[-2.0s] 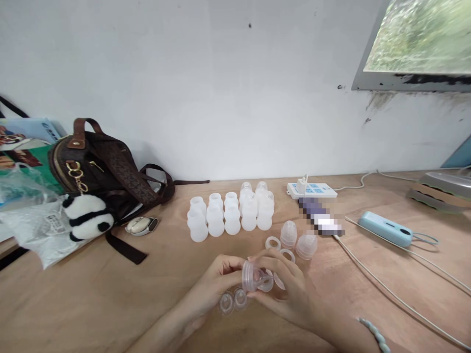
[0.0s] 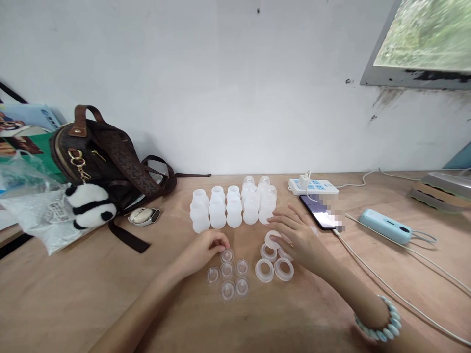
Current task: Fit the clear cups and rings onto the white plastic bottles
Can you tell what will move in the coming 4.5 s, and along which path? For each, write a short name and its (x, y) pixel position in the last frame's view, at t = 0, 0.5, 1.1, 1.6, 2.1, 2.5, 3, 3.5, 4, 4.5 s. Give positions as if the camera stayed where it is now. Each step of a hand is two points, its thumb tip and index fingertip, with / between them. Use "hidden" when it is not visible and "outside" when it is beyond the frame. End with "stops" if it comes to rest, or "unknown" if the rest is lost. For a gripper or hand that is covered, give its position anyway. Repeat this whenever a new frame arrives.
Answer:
white plastic bottle: (251, 210) (251, 210) (242, 233) (241, 243) (221, 220) (222, 221) (250, 243) (245, 245) (242, 242) (246, 240)
clear dome cap: (252, 192) (262, 201) (278, 215) (288, 230) (313, 212) (304, 223) stops
translucent screw ring: hidden hidden (268, 220) (271, 235) (245, 203) (245, 203) (274, 230) (273, 237) (271, 237) (273, 228)
clear bottle nipple: hidden hidden hidden hidden (252, 197) (253, 198) hidden hidden hidden (283, 224)
left hand: (226, 248)/(229, 252) (223, 234)/(231, 236) (238, 248)/(238, 223) (234, 247)/(239, 238) (210, 214)/(225, 219) (218, 219)/(226, 215) (246, 258)/(251, 232) (245, 261)/(243, 233) (239, 249)/(240, 235) (244, 254)/(244, 229)
right hand: (274, 233)/(265, 229) (255, 200)/(249, 186) (279, 216)/(278, 209) (274, 231)/(273, 229) (313, 216)/(301, 208) (314, 209)/(298, 205) (269, 221)/(270, 235) (269, 225)/(265, 239) (268, 233)/(262, 232) (286, 221)/(280, 200)

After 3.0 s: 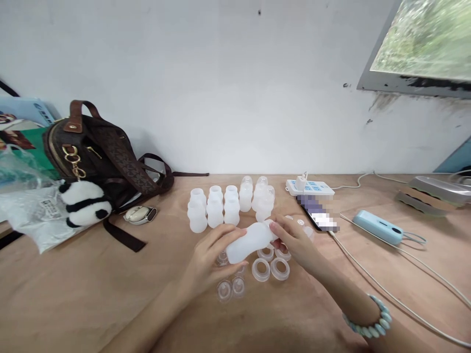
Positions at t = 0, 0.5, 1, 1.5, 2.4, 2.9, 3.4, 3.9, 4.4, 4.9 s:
white plastic bottle: (248, 243) (243, 244) (241, 242) (244, 240) (222, 219) (245, 230) (248, 211) stops
translucent screw ring: (272, 230) (271, 237) (268, 237) (271, 228) (280, 230) (272, 239) (251, 209) (249, 224) (244, 247) (238, 256)
clear bottle nipple: hidden hidden hidden (280, 224) (288, 228) (277, 240) (264, 232) (252, 225) (254, 251) (249, 258)
left hand: (244, 258)/(249, 232) (242, 260)/(241, 233) (237, 248)/(238, 235) (242, 254)/(242, 229) (212, 218)/(221, 220) (230, 229)/(231, 219) (211, 216)/(213, 213) (231, 230)/(233, 230) (245, 244)/(251, 249) (250, 256)/(252, 264)
right hand: (267, 221)/(268, 235) (267, 225)/(262, 239) (266, 233)/(259, 232) (283, 222)/(278, 201) (279, 233)/(276, 212) (268, 235)/(264, 233) (243, 211)/(250, 212) (246, 232)/(252, 214) (247, 257)/(245, 245) (244, 267)/(242, 262)

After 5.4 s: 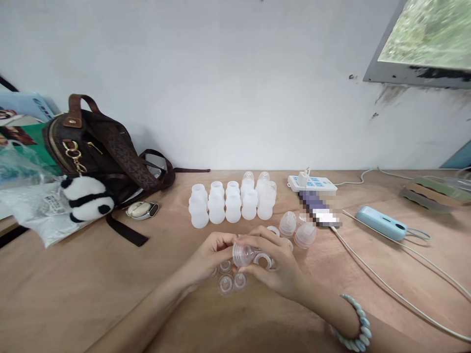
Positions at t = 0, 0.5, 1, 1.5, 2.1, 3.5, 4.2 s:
translucent screw ring: (239, 254) (242, 247) (244, 241) (309, 203) (276, 236) (267, 249) (267, 249)
clear bottle nipple: (249, 256) (243, 248) (237, 241) (198, 247) (211, 278) stops
white plastic bottle: (247, 186) (247, 186) (247, 186) (247, 186) (247, 186) (245, 182) (264, 212)
clear dome cap: (249, 176) (249, 176) (249, 176) (249, 176) (249, 176) (251, 165) (306, 200)
left hand: (252, 250)/(250, 260) (240, 243)/(234, 258) (249, 239)/(235, 253) (196, 240)/(191, 260) (210, 268)/(208, 283) (207, 265)/(204, 274) (203, 252)/(216, 242)
right hand: (239, 265)/(235, 243) (256, 241)/(255, 232) (232, 259)/(236, 233) (308, 201)/(304, 198) (284, 244)/(268, 230) (250, 172)/(248, 165) (300, 207)/(299, 187)

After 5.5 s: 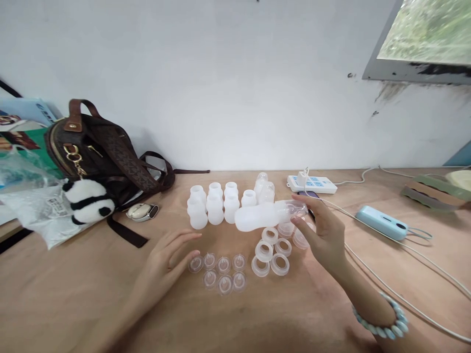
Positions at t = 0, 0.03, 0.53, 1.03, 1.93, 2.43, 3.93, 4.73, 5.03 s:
white plastic bottle: (258, 217) (257, 218) (248, 260) (195, 258) (222, 247) (220, 252) (221, 233) (245, 188) (245, 188)
clear dome cap: (297, 209) (296, 211) (286, 253) (361, 192) hidden hidden hidden hidden hidden
translucent screw ring: (283, 211) (282, 213) (268, 255) (219, 240) (240, 244) (241, 248) (242, 244) (251, 204) (253, 208)
clear bottle nipple: hidden hidden hidden (229, 232) (250, 243) (252, 246) (252, 248) hidden hidden
left hand: (197, 249)/(201, 239) (197, 246)/(201, 235) (243, 265)/(248, 246) (208, 270)/(207, 239) (218, 245)/(230, 228) (227, 255)/(232, 230) (227, 250)/(215, 205) (204, 232)/(205, 207) (211, 235)/(218, 221)
right hand: (291, 217)/(292, 200) (290, 218)/(291, 201) (273, 252)/(279, 246) (368, 185)/(357, 192) (236, 244)/(239, 244) (236, 270)/(231, 229) (232, 259)/(235, 238) (241, 211)/(249, 208) (241, 215)/(250, 198)

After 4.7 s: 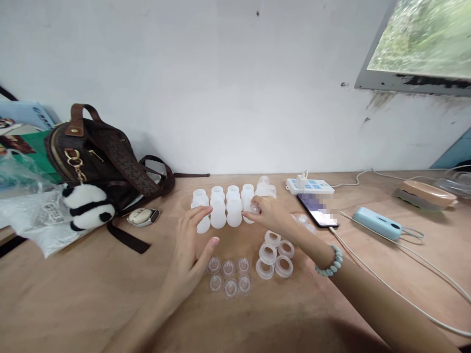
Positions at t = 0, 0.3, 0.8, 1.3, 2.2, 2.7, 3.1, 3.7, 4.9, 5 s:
translucent screw ring: (255, 207) (259, 210) (255, 247) (247, 260) (312, 200) (295, 226) (289, 250) stops
clear bottle nipple: hidden hidden (265, 251) (257, 261) (213, 246) (200, 285) stops
white plastic bottle: (269, 196) (269, 196) (269, 196) (269, 196) (269, 196) (269, 196) (269, 196) (269, 196) (242, 253) (238, 261)
clear dome cap: (270, 190) (270, 190) (270, 190) (270, 190) (270, 190) (270, 190) (270, 190) (270, 190) (290, 230) (290, 232)
left hand: (213, 235)/(213, 210) (219, 237)/(225, 224) (255, 241)/(257, 258) (257, 259)/(257, 267) (206, 243)/(206, 258) (195, 276)/(190, 293) (191, 268)/(188, 278) (182, 249)/(177, 248) (249, 266)/(248, 238) (246, 274)/(243, 245)
right hand: (245, 214)/(252, 211) (247, 218)/(254, 201) (255, 262)/(256, 247) (249, 276)/(248, 262) (310, 205)/(307, 190) (297, 228)/(288, 217) (293, 256)/(285, 252) (288, 205)/(280, 195) (272, 226)/(275, 231) (270, 228)/(275, 234)

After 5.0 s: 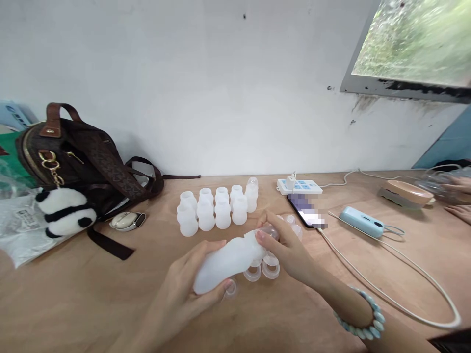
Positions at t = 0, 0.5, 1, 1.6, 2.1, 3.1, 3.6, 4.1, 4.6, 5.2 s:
white plastic bottle: (222, 265) (184, 252) (201, 256) (231, 259) (221, 254) (227, 261) (215, 245) (244, 223) (255, 211) (251, 209)
clear dome cap: (269, 234) (299, 206) (288, 219) stops
translucent screw ring: (254, 245) (214, 228) (230, 235) (255, 248) (249, 243) (254, 249) (262, 244) (274, 231) (267, 205) (252, 237)
clear bottle nipple: hidden (223, 221) (239, 227) (250, 236) (260, 243) (263, 247) (272, 245) (284, 231) (273, 205) (264, 238)
left hand: (228, 279)/(227, 248) (192, 257)/(185, 245) (211, 261)/(204, 246) (228, 266)/(229, 248) (231, 262)/(224, 255) (227, 270)/(228, 249) (217, 253)/(214, 247) (216, 256)/(209, 222) (198, 248)/(206, 229) (220, 257)/(228, 256)
right hand: (252, 231)/(258, 236) (294, 207)/(298, 204) (286, 202)/(292, 211) (248, 241)/(254, 243) (249, 260)/(243, 231) (251, 251)/(247, 242) (259, 258)/(251, 233) (268, 237)/(267, 229) (267, 215)/(269, 212) (251, 249)/(258, 236)

